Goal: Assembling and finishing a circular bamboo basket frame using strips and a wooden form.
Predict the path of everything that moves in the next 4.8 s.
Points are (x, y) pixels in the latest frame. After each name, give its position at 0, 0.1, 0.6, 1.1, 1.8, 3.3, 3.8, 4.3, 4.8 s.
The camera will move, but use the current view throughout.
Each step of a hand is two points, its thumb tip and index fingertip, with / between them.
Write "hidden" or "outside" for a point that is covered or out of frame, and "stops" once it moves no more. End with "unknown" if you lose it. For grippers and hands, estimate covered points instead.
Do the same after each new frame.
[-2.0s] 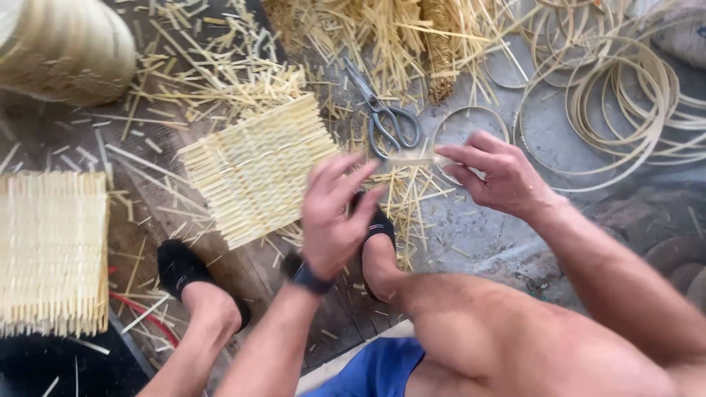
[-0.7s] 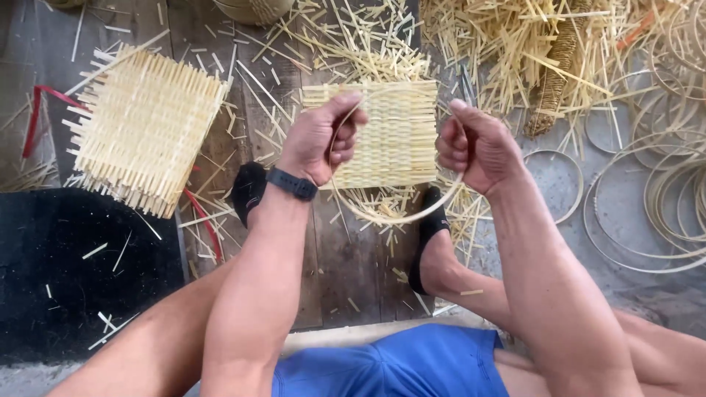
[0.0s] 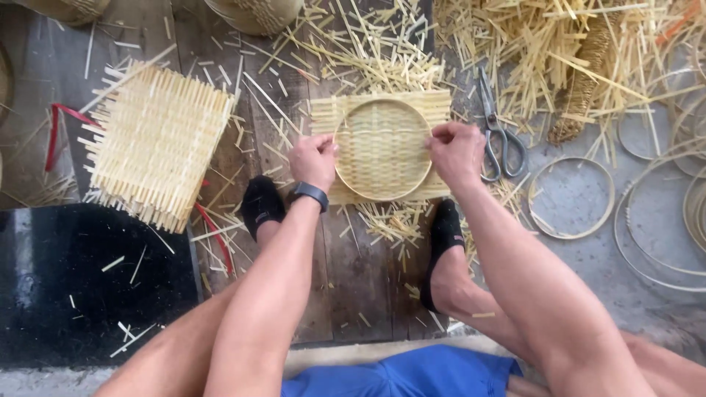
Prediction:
thin bamboo hoop: (383, 149) (381, 149) (384, 149) (384, 150) (392, 147) (390, 125) (384, 142) (389, 144) (392, 148)
woven bamboo mat: (382, 148) (382, 148) (382, 148) (382, 148) (395, 139) (403, 120) (407, 132) (405, 132) (408, 138)
round dark wooden form: hidden hidden hidden hidden hidden (388, 122) (383, 142) (389, 144) (393, 148)
grey metal scissors: (495, 130) (495, 130) (495, 130) (495, 130) (495, 130) (495, 130) (472, 136) (468, 179) (455, 157)
left hand: (333, 142)/(329, 133) (333, 145)/(329, 137) (335, 147)/(332, 139) (334, 149)/(330, 144) (380, 103)/(386, 97) (389, 163)/(395, 161) (401, 162)/(395, 111) (420, 156)/(364, 118) (422, 163)/(375, 121)
right hand: (428, 139)/(434, 132) (428, 141)/(434, 133) (431, 139)/(437, 134) (430, 139)/(434, 135) (352, 203)/(354, 153) (532, 178)/(531, 172) (470, 170)/(489, 151) (456, 193)/(479, 185) (455, 172)/(476, 161)

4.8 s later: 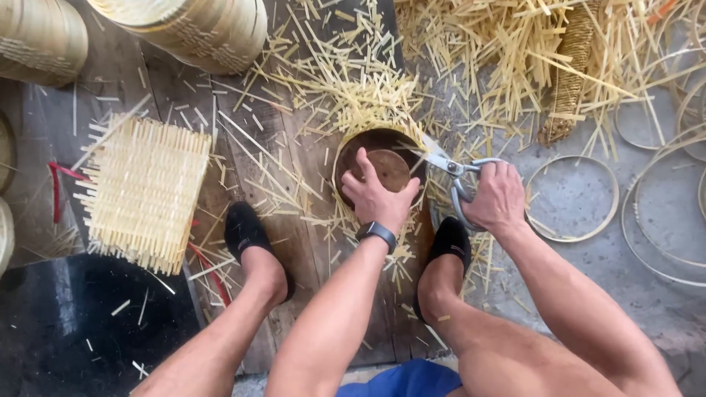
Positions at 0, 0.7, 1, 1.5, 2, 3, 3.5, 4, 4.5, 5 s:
thin bamboo hoop: (381, 171) (385, 176) (387, 179) (392, 180) (390, 187) (377, 187) (378, 186) (380, 184) (384, 188) (387, 189)
round dark wooden form: (382, 171) (386, 177) (388, 179) (393, 180) (391, 187) (378, 187) (379, 186) (381, 185) (385, 190) (388, 191)
grey metal scissors: (456, 170) (475, 155) (457, 156) (452, 156) (448, 157) (458, 156) (447, 161) (453, 162) (454, 163) (497, 136)
left hand: (415, 182)/(359, 146) (405, 206)/(385, 147) (401, 211)/(395, 149) (411, 203)/(381, 147) (390, 220)/(402, 157) (394, 214)/(383, 155) (406, 205)/(374, 151) (406, 210)/(397, 159) (392, 226)/(411, 179) (375, 137)/(368, 138)
right hand: (459, 186)/(482, 172) (486, 172)/(505, 168) (463, 176)/(488, 152) (463, 172)/(487, 157) (467, 171)/(485, 156) (472, 168)/(490, 167) (468, 173)/(483, 166) (470, 177)/(487, 165) (466, 179)/(490, 166) (489, 177)/(511, 155)

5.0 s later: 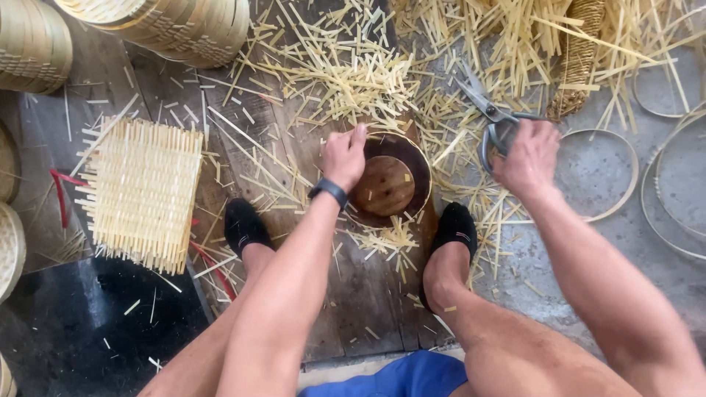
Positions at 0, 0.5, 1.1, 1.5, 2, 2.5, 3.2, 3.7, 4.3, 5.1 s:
thin bamboo hoop: (383, 180) (397, 194) (392, 189) (396, 187) (390, 173) (400, 165) (369, 158) (374, 131) outside outside
woven bamboo mat: hidden hidden hidden hidden hidden (395, 163) (369, 158) (374, 131) outside outside
round dark wooden form: (384, 182) (399, 197) (392, 192) (397, 187) (392, 175) (413, 182) (496, 146) (492, 149) (482, 146) (364, 165)
grey metal scissors: (494, 116) (462, 132) stops
left hand: (366, 127)/(360, 127) (412, 145)/(404, 145) (347, 186)/(342, 185) (348, 188)/(349, 186) (366, 205)/(364, 207) (386, 178)/(381, 153) (321, 190)/(328, 181) (329, 179)/(343, 168) (106, 10)/outside (326, 151)/(324, 145)
right hand: (490, 159)/(512, 134) (434, 170)/(435, 176) (433, 199)/(433, 198) (440, 192)/(434, 194) (426, 201)/(425, 198) (397, 207)/(428, 162) (476, 161)/(514, 112) (472, 166)/(498, 115) (467, 167)/(493, 113) (412, 151)/(405, 148)

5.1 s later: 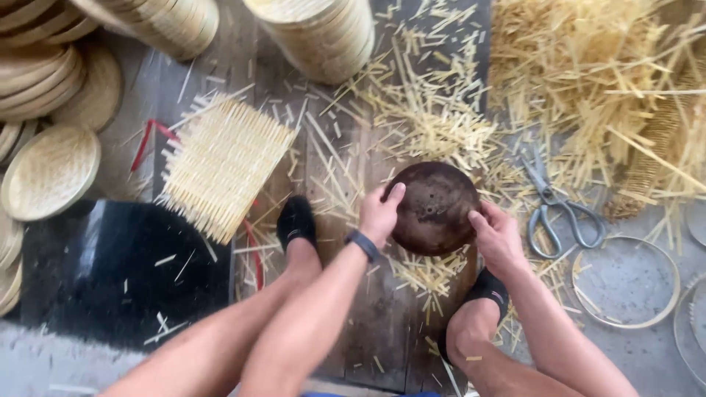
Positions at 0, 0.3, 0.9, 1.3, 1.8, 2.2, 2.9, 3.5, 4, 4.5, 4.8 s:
round dark wooden form: (434, 207) (415, 214) (428, 233) hidden hidden hidden hidden hidden hidden hidden hidden
woven bamboo mat: (226, 165) (222, 167) (375, 184) (431, 224) (425, 224) (423, 222) (423, 218) (436, 240) stops
thin bamboo hoop: (625, 282) (625, 282) (625, 282) (625, 282) (625, 282) (625, 282) (664, 304) (665, 380) outside (473, 248) (453, 251)
left hand: (398, 185)/(394, 180) (275, 180)/(251, 157) (380, 240)/(383, 239) (381, 220)/(366, 207) (383, 222)/(374, 209) (384, 222)/(374, 209) (391, 223)/(360, 201) (594, 287)/(600, 270) (452, 197)/(456, 271) (401, 179)/(413, 199) (396, 172)/(394, 195)
right hand: (475, 210)/(466, 206) (473, 227)/(467, 223) (513, 212)/(482, 213) (471, 239)/(474, 226) (465, 238)/(473, 230) (466, 237)/(477, 230) (600, 318)/(626, 316) (659, 325)/(677, 310) (498, 275)/(487, 277) (584, 195)/(551, 216) (544, 193)/(535, 228)

